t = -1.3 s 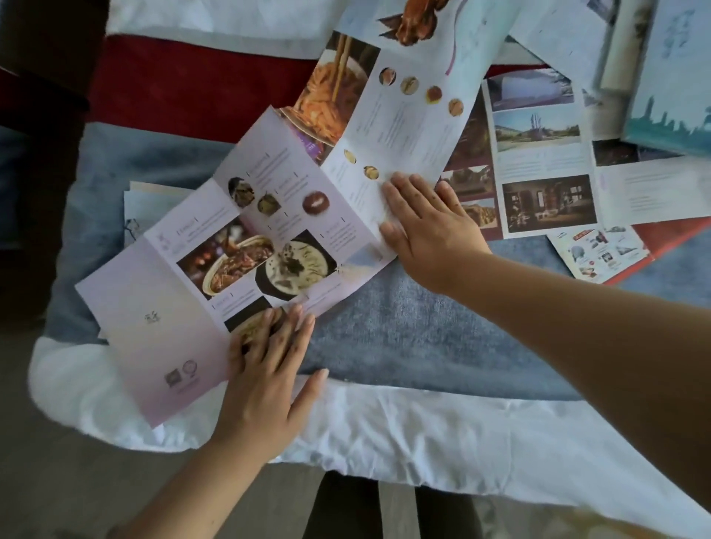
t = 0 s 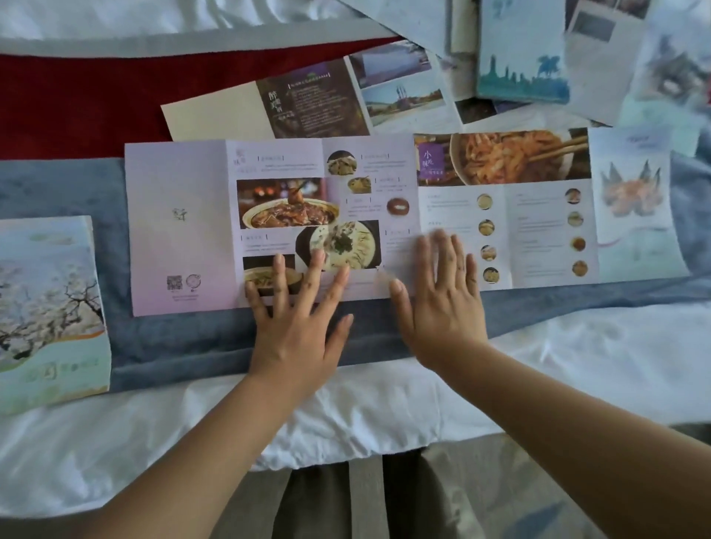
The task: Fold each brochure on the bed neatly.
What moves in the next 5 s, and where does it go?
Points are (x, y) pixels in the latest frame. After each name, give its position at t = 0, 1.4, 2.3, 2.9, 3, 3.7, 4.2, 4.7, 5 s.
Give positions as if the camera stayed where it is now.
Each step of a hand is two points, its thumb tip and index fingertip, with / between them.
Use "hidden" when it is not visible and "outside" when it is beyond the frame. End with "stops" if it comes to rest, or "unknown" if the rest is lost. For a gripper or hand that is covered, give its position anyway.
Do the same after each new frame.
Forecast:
lilac food brochure with crab cover: (409, 217) (481, 203) (518, 209) (439, 209) (408, 217) (325, 231) (330, 238) (368, 241) (366, 240)
left hand: (350, 316)/(341, 268) (312, 284)/(306, 195) (472, 224)/(422, 171) (378, 238)/(309, 191) (347, 246)/(278, 200) (267, 259)/(193, 202) (329, 255)/(272, 181) (385, 259)/(330, 204) (376, 262)/(333, 212)
right hand: (398, 278)/(431, 234) (401, 268)/(412, 214) (507, 251)/(520, 206) (437, 255)/(441, 207) (410, 260)/(412, 212) (298, 290)/(305, 234) (357, 279)/(360, 225) (429, 285)/(419, 227) (410, 268)/(417, 220)

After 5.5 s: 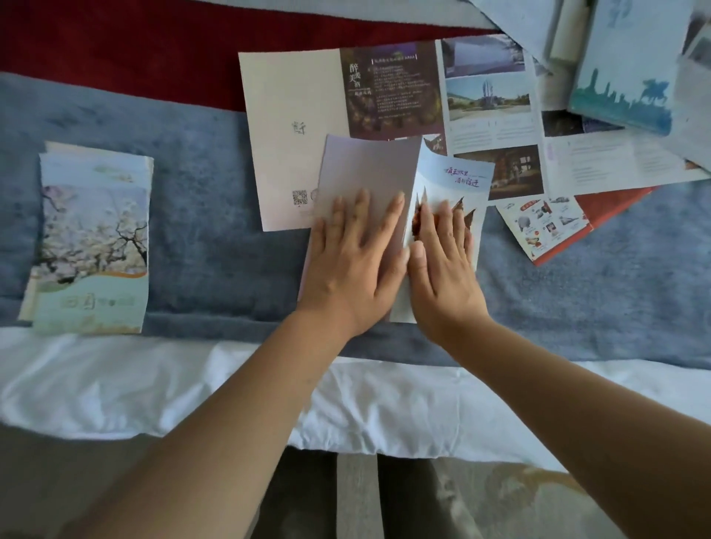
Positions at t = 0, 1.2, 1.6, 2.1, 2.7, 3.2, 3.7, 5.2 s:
lilac food brochure with crab cover: (400, 228) (258, 202) (236, 216) (222, 214) (80, 246) (75, 244) (102, 239) hidden
cream brochure with wine jar cover: (528, 128) (528, 128) (528, 128) (528, 128) (528, 128) (528, 128) (528, 128) (512, 131)
left hand: (402, 246)/(391, 193) (245, 212)/(253, 154) (229, 264)/(221, 225) (194, 267)/(204, 234) (68, 297)/(42, 251) (43, 278)/(23, 237) (77, 263)/(72, 228) (440, 171)/(407, 104)
right hand: (420, 245)/(430, 205) (277, 220)/(278, 173) (242, 262)/(246, 211) (222, 258)/(241, 212) (98, 295)/(96, 242) (97, 298)/(87, 242) (111, 272)/(116, 224) (499, 201)/(508, 160)

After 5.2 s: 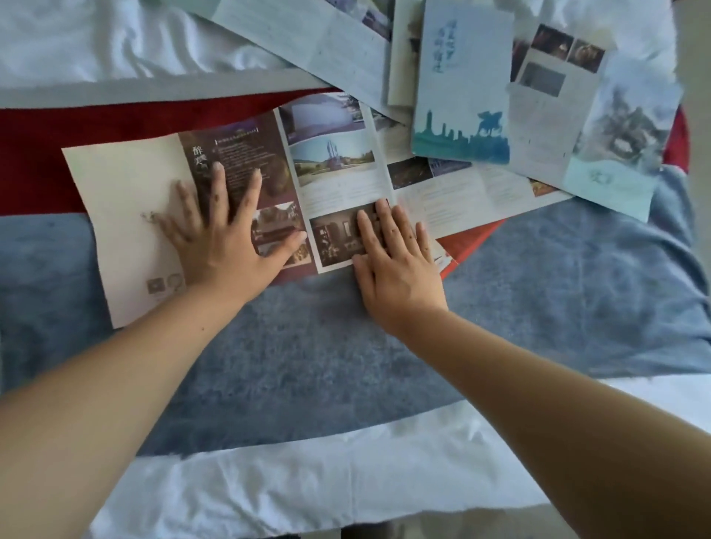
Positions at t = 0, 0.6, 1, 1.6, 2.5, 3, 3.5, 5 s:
cream brochure with wine jar cover: (361, 183) (364, 262) (342, 299) (321, 340) (454, 356) (478, 328) (465, 328) (255, 331)
left hand: (300, 234)/(254, 173) (272, 306)/(237, 241) (262, 339)/(231, 274) (143, 334)/(109, 292) (334, 360)/(310, 285) (377, 339)/(346, 290) (362, 337)/(341, 287) (186, 351)/(138, 292)
right hand: (361, 254)/(366, 210) (331, 348)/(347, 297) (286, 317)/(295, 270) (339, 340)/(352, 291) (382, 357)/(396, 301) (458, 365)/(476, 317) (450, 367)/(469, 317) (307, 351)/(309, 302)

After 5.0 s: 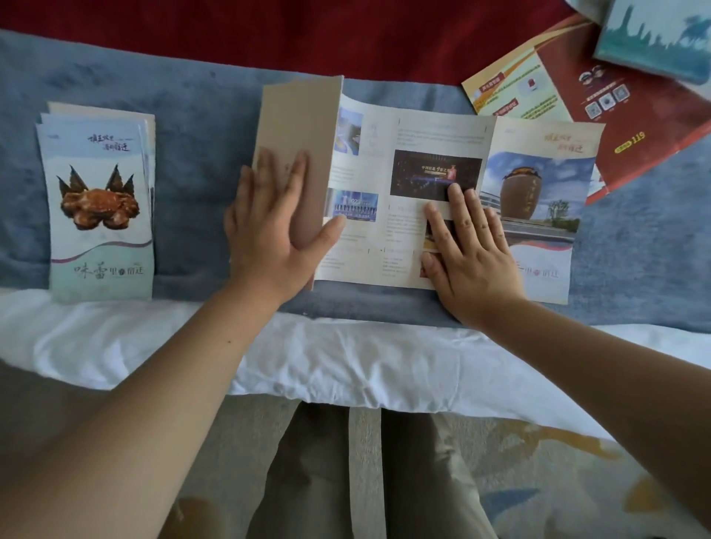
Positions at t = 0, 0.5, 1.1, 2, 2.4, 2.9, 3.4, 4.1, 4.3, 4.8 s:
cream brochure with wine jar cover: (428, 200) (467, 206) (496, 206) (430, 176) (335, 181) (339, 175) (246, 167) (93, 208) (97, 204) (113, 197)
left hand: (339, 217)/(296, 153) (440, 233)/(419, 167) (502, 240)/(482, 185) (431, 200)/(419, 138) (330, 213)/(317, 150) (340, 223)/(342, 183) (236, 225)/(251, 199) (87, 247)/(101, 225) (64, 213)/(71, 187) (86, 210)/(73, 177)
right hand: (430, 251)/(439, 204) (464, 259)/(490, 207) (529, 267)/(551, 221) (411, 228)/(428, 178) (354, 245)/(362, 202) (352, 247)/(360, 203) (243, 271)/(254, 214) (150, 277)/(116, 254) (117, 232)/(113, 199) (128, 229)/(122, 183)

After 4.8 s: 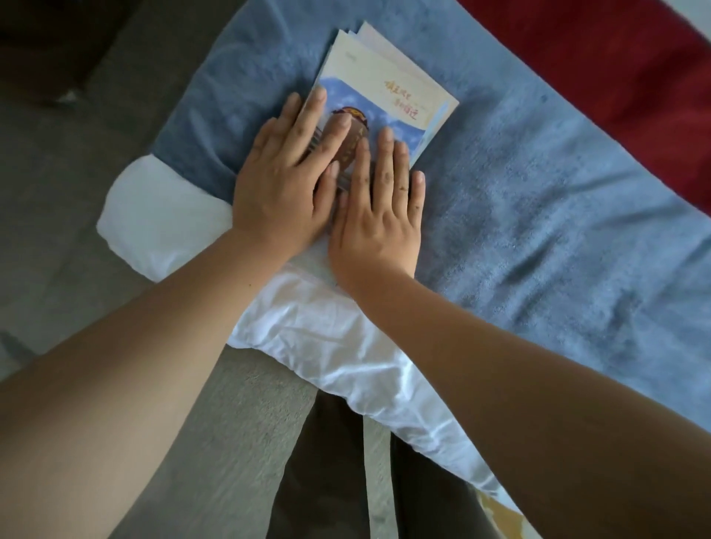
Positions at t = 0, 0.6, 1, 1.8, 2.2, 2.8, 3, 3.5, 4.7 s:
red fire safety brochure: outside outside outside outside (637, 288) (616, 272) (619, 266) (611, 259) (541, 217)
left hand: (333, 153)/(336, 110) (339, 153)/(341, 106) (497, 211)/(495, 154) outside (627, 290)/(634, 233) (646, 302)/(611, 204) (659, 296)/(625, 196) (675, 273)/(656, 158) (530, 199)/(540, 129)
right hand: (350, 192)/(375, 143) (356, 189)/(369, 136) (512, 258)/(536, 208) outside (628, 353)/(637, 316) (629, 332)/(674, 301) (627, 329)/(669, 296) (644, 285)/(700, 262) (576, 252)/(632, 214)

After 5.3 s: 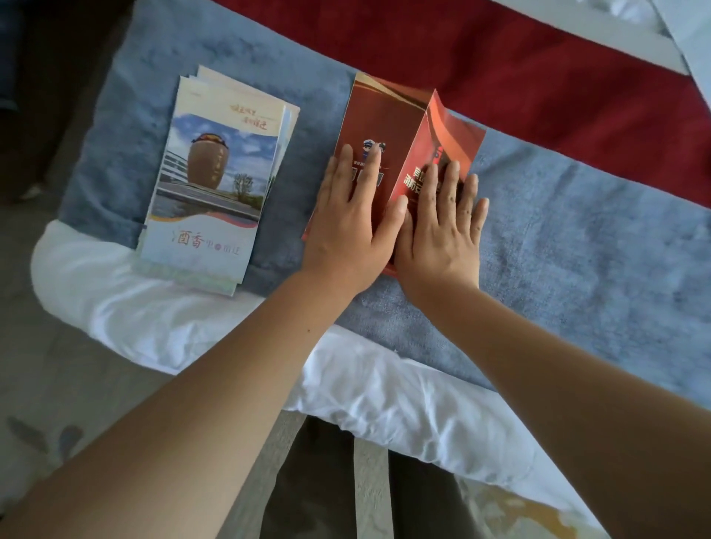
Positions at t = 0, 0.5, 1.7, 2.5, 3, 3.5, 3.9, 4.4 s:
red fire safety brochure: (398, 178) (367, 148) (298, 180) (176, 202) (198, 194) (258, 195) hidden hidden
left hand: (399, 198)/(370, 147) (371, 172)/(353, 112) (299, 206)/(301, 164) (205, 215)/(202, 175) (217, 214)/(204, 173) (485, 227)/(489, 177) (683, 234)/outside outside
right hand: (409, 207)/(440, 165) (368, 185)/(390, 130) (327, 236)/(324, 170) (225, 244)/(234, 191) (250, 245)/(245, 191) (504, 244)/(522, 198) (684, 262)/outside outside

